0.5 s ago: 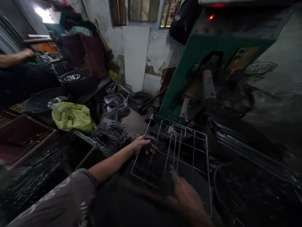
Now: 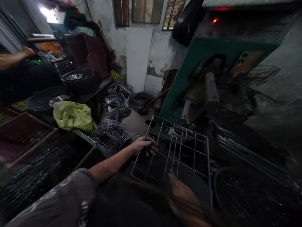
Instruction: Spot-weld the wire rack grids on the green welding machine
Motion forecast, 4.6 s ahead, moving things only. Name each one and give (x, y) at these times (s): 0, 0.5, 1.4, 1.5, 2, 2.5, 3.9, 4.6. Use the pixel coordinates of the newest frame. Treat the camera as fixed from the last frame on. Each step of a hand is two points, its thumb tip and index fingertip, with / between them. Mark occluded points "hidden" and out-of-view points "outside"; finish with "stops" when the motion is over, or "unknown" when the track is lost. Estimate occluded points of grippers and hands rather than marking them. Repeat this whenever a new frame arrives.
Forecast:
wire rack grid: (172, 159) (178, 154) (184, 145) (184, 144) (186, 142) (180, 121) (177, 106) (178, 106)
short metal rod: (174, 155) (180, 151) (185, 141) (185, 141) (186, 138) (184, 122) (179, 106) (178, 105)
left hand: (152, 142)/(154, 143) (156, 136)/(158, 137) (162, 127)/(163, 129) (162, 128)/(163, 129) (162, 127)/(163, 127) (161, 116)/(161, 116) (160, 103)/(161, 102) (154, 105)/(156, 107)
right hand: (171, 199)/(167, 174) (174, 191)/(171, 169) (180, 174)/(177, 155) (181, 175)/(177, 156) (184, 173)/(180, 154) (196, 150)/(196, 143) (191, 123)/(189, 122) (183, 131)/(181, 130)

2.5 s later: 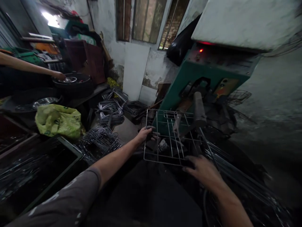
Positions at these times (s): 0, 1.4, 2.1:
wire rack grid: (172, 136) (169, 119) (170, 120)
short metal rod: (175, 137) (171, 120) (170, 119)
left hand: (153, 129)/(154, 129) (153, 115)/(154, 114) (148, 117)/(149, 119)
right hand: (186, 166)/(186, 158) (182, 138)/(180, 137) (174, 146)/(173, 144)

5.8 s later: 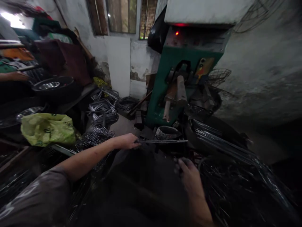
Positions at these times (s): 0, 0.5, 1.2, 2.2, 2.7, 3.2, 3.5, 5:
wire rack grid: (161, 142) (157, 136) (156, 132) (158, 128) (157, 127) (158, 128) (161, 128) hidden
left hand: (140, 144)/(136, 147) (137, 141)/(132, 145) (139, 137)/(133, 141) (143, 134)/(135, 137) (143, 133)/(135, 137) (145, 133)/(138, 137) unknown
right hand: (179, 160)/(180, 161) (167, 134)/(171, 136) (166, 130)/(171, 132) (167, 125)/(171, 126) (167, 124)/(171, 125) (167, 123)/(170, 124) (171, 123)/(171, 126) unknown

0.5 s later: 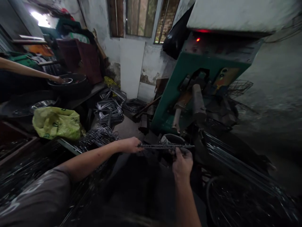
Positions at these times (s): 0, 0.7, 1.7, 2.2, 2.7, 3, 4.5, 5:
wire rack grid: (166, 147) (165, 143) (167, 138) (167, 137) (167, 138) (171, 138) hidden hidden
left hand: (143, 149)/(138, 153) (146, 146)/(140, 149) (151, 143)/(142, 145) (150, 142)/(142, 144) (153, 142)/(145, 145) unknown
right hand: (177, 147)/(181, 149) (177, 141)/(181, 144) (178, 136)/(181, 137) (177, 135)/(182, 137) (178, 135)/(181, 136) (182, 135)/(182, 137) unknown

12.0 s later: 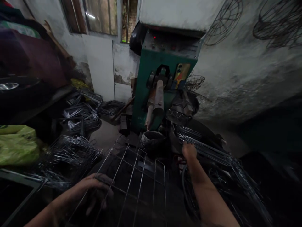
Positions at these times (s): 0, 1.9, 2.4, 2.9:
wire rack grid: (127, 189) hidden (121, 219) (134, 202)
rectangular wire frame: (208, 146) hidden (121, 223) (133, 206)

